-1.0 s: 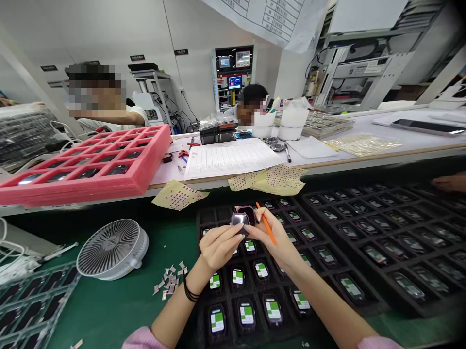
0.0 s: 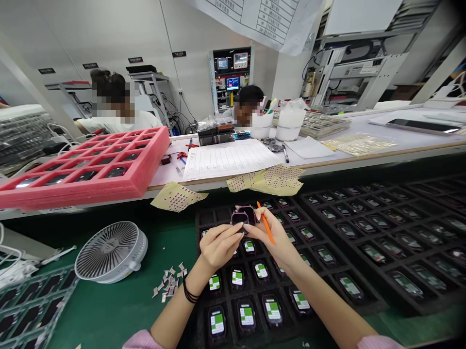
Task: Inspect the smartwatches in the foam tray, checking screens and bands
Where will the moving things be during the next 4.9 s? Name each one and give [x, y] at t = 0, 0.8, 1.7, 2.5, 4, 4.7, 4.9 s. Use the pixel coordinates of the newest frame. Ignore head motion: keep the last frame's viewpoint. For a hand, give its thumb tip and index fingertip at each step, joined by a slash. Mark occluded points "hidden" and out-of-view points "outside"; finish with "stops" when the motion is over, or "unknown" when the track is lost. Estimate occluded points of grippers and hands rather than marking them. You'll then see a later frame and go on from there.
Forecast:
orange stick tool: [266, 223] [270, 221] [225, 210] [251, 206] [278, 217] [269, 214] [268, 216]
purple smartwatch body: [239, 220] [243, 220] [206, 220] [206, 218] [206, 218] hidden hidden
purple smartwatch body: [246, 213] [249, 211] [223, 214] [219, 214] hidden hidden hidden
purple smartwatch body: hidden hidden hidden [238, 211] [229, 221] stops
purple smartwatch body: hidden hidden hidden [251, 209] [256, 220] [249, 218] [248, 218]
left hand: [238, 235]/[240, 235] [239, 236]/[248, 229] [208, 226]/[211, 221] [242, 209]/[238, 204] [231, 219]/[231, 211] stops
right hand: [245, 228]/[259, 222] [253, 216]/[263, 221] [220, 209]/[223, 210] [246, 202]/[246, 199] [257, 213]/[252, 213] [252, 212]/[247, 210] [250, 218]/[246, 211]

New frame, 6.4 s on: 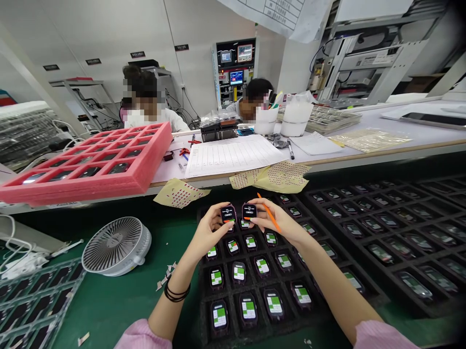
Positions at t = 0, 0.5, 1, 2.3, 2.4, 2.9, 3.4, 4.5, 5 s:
purple smartwatch body: [228, 214] [229, 217] [230, 217] [233, 219] [233, 221] [228, 225] [231, 221] stops
left hand: [235, 223]/[230, 205] [230, 215]/[231, 207] [235, 223]/[231, 208] [234, 221]/[233, 210] [233, 217]/[233, 212] [236, 218]/[231, 218] [234, 219]/[232, 212] [230, 212]/[231, 210] [236, 221]/[231, 210]
right hand: [250, 220]/[249, 205] [250, 217]/[248, 207] [249, 223]/[249, 206] [249, 223]/[251, 209] [250, 220]/[252, 210] [252, 211]/[250, 210] [254, 208]/[250, 209] [256, 207]/[253, 207] [251, 217]/[251, 204]

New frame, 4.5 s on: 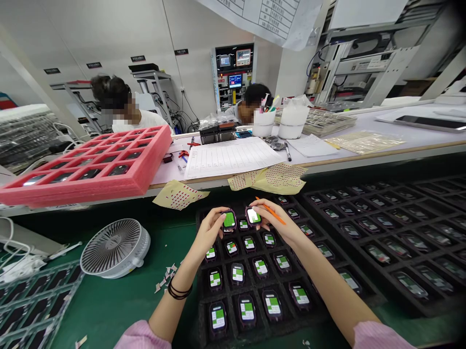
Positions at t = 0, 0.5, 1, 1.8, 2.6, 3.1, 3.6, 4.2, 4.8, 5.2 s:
orange stick tool: [271, 211] [267, 213] [272, 211] [269, 212] [257, 225] [262, 228] [259, 229] [256, 226] [283, 220] [297, 231]
purple smartwatch body: [229, 220] [229, 219] [228, 221] [228, 221] [236, 228] [236, 235] [237, 236] [233, 231] [237, 231] [237, 235]
purple smartwatch body: [253, 215] [250, 213] [257, 216] [254, 212] [243, 224] [243, 232] [247, 232] [241, 225] [245, 228] [246, 232]
left hand: [228, 213]/[230, 211] [234, 222]/[230, 211] [233, 218]/[229, 212] [232, 219]/[229, 212] [241, 235]/[242, 218] [242, 241]/[244, 221] [244, 240]/[247, 222] [239, 236]/[240, 219] [241, 240]/[242, 218] [243, 245]/[242, 222]
right hand: [254, 208]/[251, 208] [249, 218]/[249, 206] [252, 209]/[254, 209] [249, 221]/[252, 206] [240, 226]/[236, 216] [245, 235]/[236, 224] [244, 242]/[236, 224] [241, 232]/[233, 216] [274, 207]/[251, 211] [287, 214]/[264, 236]

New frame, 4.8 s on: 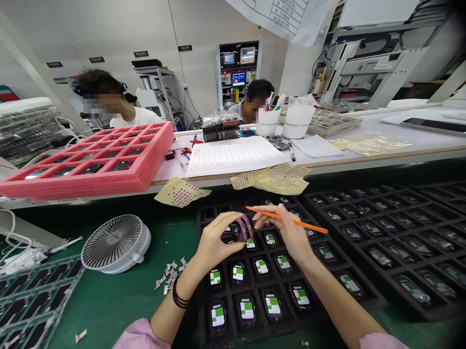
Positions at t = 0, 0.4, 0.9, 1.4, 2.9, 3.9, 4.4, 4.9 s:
orange stick tool: [287, 220] [302, 232] [304, 236] [302, 237] [309, 235] [293, 197] hidden hidden
purple smartwatch body: [239, 230] [240, 234] [241, 235] [243, 234] [247, 234] [242, 208] stops
purple smartwatch body: [247, 227] [248, 231] [249, 233] [250, 232] [252, 233] [255, 207] hidden hidden
left hand: [243, 239]/[244, 218] [245, 244]/[245, 221] [245, 243]/[245, 220] [246, 243]/[249, 221] [248, 243]/[250, 221] [245, 212]/[246, 201] [260, 206]/[260, 197] [272, 199]/[268, 195]
right hand: [278, 206]/[254, 211] [292, 215]/[268, 235] [288, 217]/[266, 237] [284, 221]/[263, 241] [288, 216]/[267, 237] [286, 195]/[285, 196] unknown

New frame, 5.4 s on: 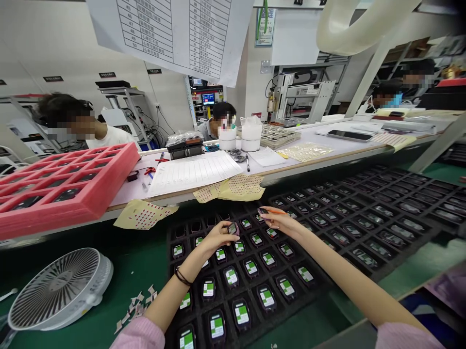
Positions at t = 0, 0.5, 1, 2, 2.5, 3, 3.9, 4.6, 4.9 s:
purple smartwatch body: [233, 229] [197, 236] [191, 232] [197, 236] [196, 236] [197, 236] [198, 231] stops
purple smartwatch body: [263, 213] [216, 228] stops
left hand: [240, 239]/[234, 227] [204, 248]/[201, 228] [197, 243]/[196, 223] [200, 232]/[203, 225] [202, 234]/[204, 228] [199, 232]/[203, 225] [203, 242]/[200, 216] [197, 229]/[200, 218] [196, 229]/[200, 218]
right hand: [261, 215]/[260, 209] [211, 236]/[212, 223] [212, 240]/[213, 223] [216, 226]/[214, 220] [217, 225]/[214, 221] [216, 224]/[214, 221] [218, 222]/[215, 219] [214, 229]/[213, 221] [216, 226]/[215, 220]

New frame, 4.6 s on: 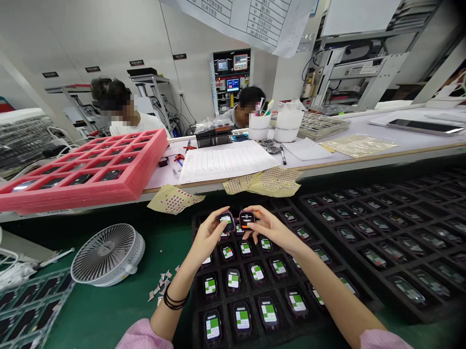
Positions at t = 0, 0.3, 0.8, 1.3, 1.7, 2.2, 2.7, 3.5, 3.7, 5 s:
purple smartwatch body: [226, 222] [228, 222] [229, 221] [228, 223] [229, 228] [228, 225] [227, 230] [224, 228] [225, 228] [234, 228]
left hand: [229, 219]/[230, 208] [228, 219]/[230, 208] [228, 221]/[228, 207] [229, 220]/[231, 210] [233, 224]/[235, 218] [235, 228]/[233, 216] [229, 218]/[234, 219] [229, 218]/[231, 218] [228, 217]/[232, 219] [239, 236]/[239, 216]

